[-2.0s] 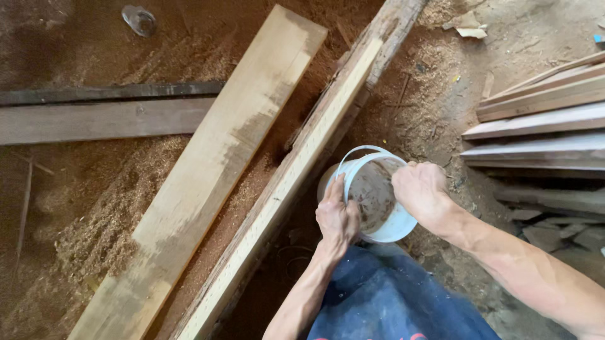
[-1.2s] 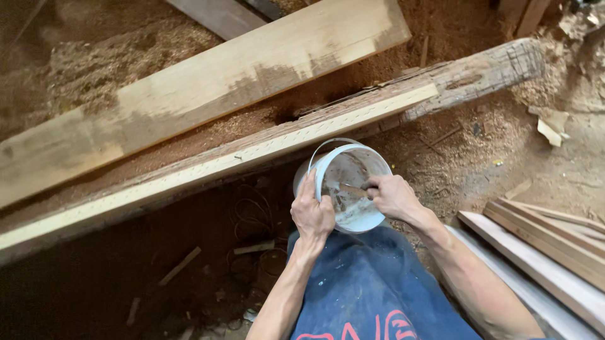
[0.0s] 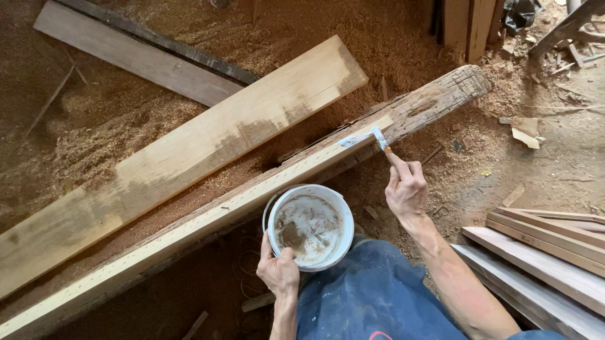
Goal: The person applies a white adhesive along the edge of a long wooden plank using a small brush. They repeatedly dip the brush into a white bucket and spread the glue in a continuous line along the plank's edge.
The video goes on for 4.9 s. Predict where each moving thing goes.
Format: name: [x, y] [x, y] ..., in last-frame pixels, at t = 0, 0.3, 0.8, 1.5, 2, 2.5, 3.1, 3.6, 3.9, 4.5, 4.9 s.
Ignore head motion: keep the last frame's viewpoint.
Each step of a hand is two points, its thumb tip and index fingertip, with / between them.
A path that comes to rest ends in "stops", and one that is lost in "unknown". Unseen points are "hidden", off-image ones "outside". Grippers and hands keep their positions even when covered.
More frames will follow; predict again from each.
white plastic bucket: [311, 228] [325, 224] [332, 217] [332, 219] [333, 232] [319, 230] [320, 226] [330, 220] [331, 222] [303, 225] [304, 225]
small wooden-handled glue brush: [389, 153] [374, 153] [370, 154] [352, 212] [356, 187] [360, 162] [386, 141] [392, 139] [374, 147] [344, 160] [361, 153]
left hand: [287, 251]/[269, 227] [299, 243]/[282, 219] [308, 236]/[290, 213] [304, 238]/[290, 213] [308, 249]/[293, 223] [297, 247]/[281, 222] [297, 246]/[281, 222] [308, 240]/[291, 217] [308, 242]/[292, 220] [279, 244]/[265, 219] [279, 242]/[267, 218]
right hand: [391, 167]/[391, 152] [380, 165]/[376, 152] [378, 167]/[371, 150] [365, 225]/[358, 210] [348, 228]/[353, 225] [363, 169]/[362, 156] [388, 153]/[388, 141] [397, 148]/[396, 135] [381, 160]/[378, 150] [352, 173]/[349, 161] [370, 162]/[367, 149]

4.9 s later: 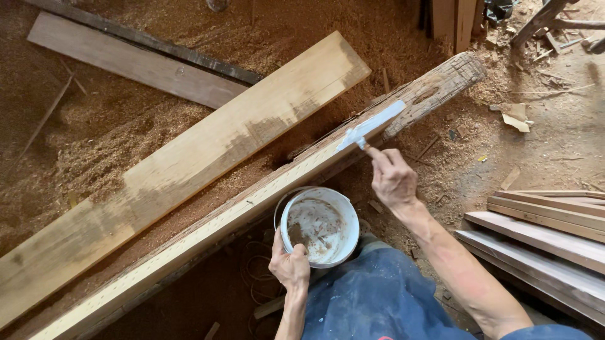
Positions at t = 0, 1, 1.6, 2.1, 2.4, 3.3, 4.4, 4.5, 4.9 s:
white plastic bucket: [320, 228] [334, 224] [324, 223] [322, 228] [319, 228] [311, 236] [306, 235] stops
small wooden-handled glue brush: [369, 150] [392, 111] [357, 137] [377, 141] [325, 181] hidden [307, 191] [301, 194] [329, 222]
left hand: [297, 248]/[281, 225] [312, 245]/[295, 220] [302, 243]/[285, 218] [300, 248]/[283, 222] [297, 249]/[280, 224] [291, 262]/[271, 239] [288, 256]/[269, 232] stops
right hand: [378, 159]/[375, 146] [403, 109]/[401, 113] [365, 144]/[358, 135] [383, 153]/[379, 139] [342, 189]/[330, 177] [319, 229]/[319, 226] [318, 202]/[310, 188] [312, 204]/[302, 191] [348, 232]/[335, 221]

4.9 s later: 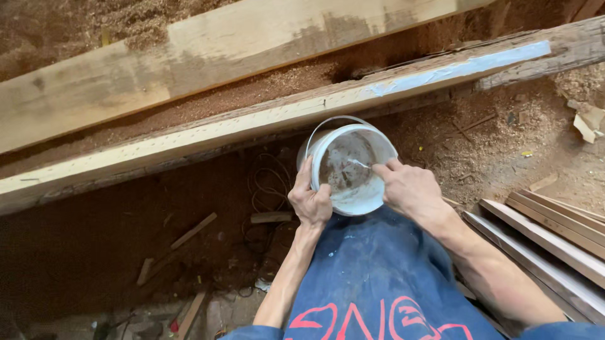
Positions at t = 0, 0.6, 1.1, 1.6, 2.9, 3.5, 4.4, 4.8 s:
white plastic bucket: [351, 170] [344, 174] [340, 173] [339, 175] [340, 172] [334, 179] [356, 166] [351, 171]
small wooden-handled glue brush: [372, 168] [357, 161] [370, 129] [353, 124] [406, 109] [387, 109] [495, 82] [461, 95]
left hand: [321, 184]/[309, 156] [321, 189]/[304, 163] [314, 187]/[301, 159] [314, 188]/[301, 160] [311, 186]/[299, 160] [305, 189]/[297, 159] [328, 179]/[316, 150] [324, 183]/[311, 156]
right hand: [389, 184]/[378, 169] [355, 168]/[350, 163] [378, 144]/[376, 128] [363, 140]/[355, 121] [408, 125]/[409, 105] [389, 129]/[390, 111] [501, 98]/[501, 80] [459, 111]/[464, 93]

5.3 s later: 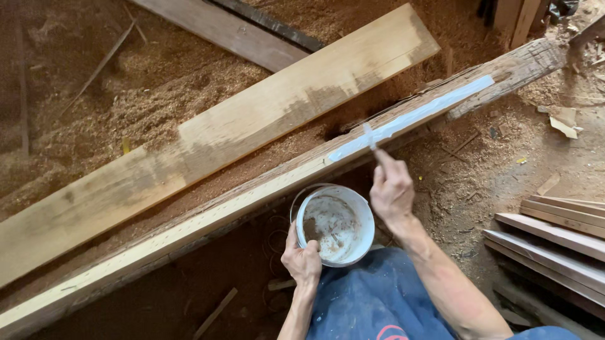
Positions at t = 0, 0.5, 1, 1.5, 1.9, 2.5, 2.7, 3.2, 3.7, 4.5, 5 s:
white plastic bucket: [335, 226] [321, 231] [325, 226] [325, 232] [316, 240] [303, 246] [304, 248] [300, 249] [287, 250] stops
small wooden-handled glue brush: [376, 150] [405, 158] [349, 165] [360, 181] [332, 214] [340, 216] [355, 179] [345, 182] [301, 198] [342, 172] [336, 173]
left hand: [311, 243]/[296, 218] [297, 249]/[282, 224] [302, 245]/[286, 221] [300, 249]/[285, 225] [294, 258]/[279, 231] [283, 268]/[264, 247] [283, 271]/[263, 251] [276, 271]/[258, 249] [260, 265]/[250, 238] stops
right hand: [382, 163]/[382, 148] [403, 160]/[407, 152] [362, 172]/[347, 156] [370, 190]/[362, 177] [339, 223]/[341, 222] [348, 224]/[339, 214] [361, 189]/[358, 173] [352, 195]/[349, 180] [309, 209]/[304, 195] [345, 183]/[343, 168] [344, 187]/[339, 171]

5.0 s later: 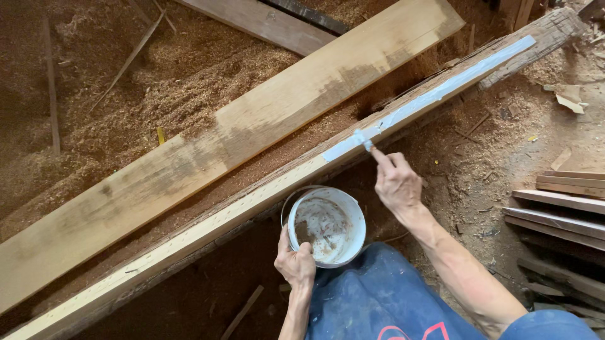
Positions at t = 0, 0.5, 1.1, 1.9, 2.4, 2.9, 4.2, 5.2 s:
white plastic bucket: [326, 228] [327, 228] [332, 226] [353, 224] [355, 224] [332, 229] [300, 244] [293, 245]
small wooden-handled glue brush: [372, 150] [382, 146] [396, 144] [429, 122] [372, 202] [336, 200] [340, 156] [307, 185]
left hand: [303, 245]/[287, 222] [304, 245]/[289, 221] [309, 244]/[293, 221] [332, 246]/[311, 223] [334, 245]/[315, 224] [312, 246]/[292, 222] [276, 268]/[256, 248] [267, 260]/[254, 234]
right hand: [381, 163]/[375, 148] [387, 159]/[384, 142] [395, 156]/[396, 139] [433, 137]/[432, 119] [381, 208]/[370, 197] [336, 220]/[341, 215] [348, 169]/[343, 156] [316, 198]/[310, 185]

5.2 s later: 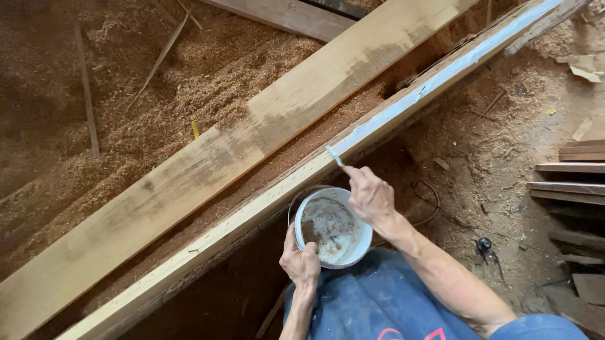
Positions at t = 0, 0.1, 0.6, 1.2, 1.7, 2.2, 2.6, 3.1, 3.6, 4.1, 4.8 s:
white plastic bucket: [333, 228] [334, 226] [343, 224] [351, 221] [352, 221] [353, 227] [339, 222] [311, 242] [297, 256] [301, 249] [302, 249]
small wooden-handled glue brush: [343, 167] [332, 178] [406, 105] [345, 143] [392, 134] [328, 167] [351, 211] [327, 224] [336, 229] [345, 176] [381, 146]
left hand: [309, 243]/[293, 220] [309, 242]/[294, 218] [320, 242]/[303, 219] [331, 244]/[310, 225] [334, 244]/[313, 224] [338, 250]/[314, 233] [322, 250]/[299, 233] [295, 259]/[280, 235] [273, 265]/[266, 238] [279, 270]/[263, 247] [278, 271]/[262, 249]
right hand: [353, 180]/[346, 168] [343, 189]/[333, 177] [418, 112]/[407, 101] [355, 138]/[347, 137] [393, 146]/[389, 132] [341, 183]/[328, 171] [365, 212]/[358, 209] [330, 230]/[335, 226] [341, 240]/[338, 229] [351, 184]/[347, 174] [385, 160]/[381, 146]

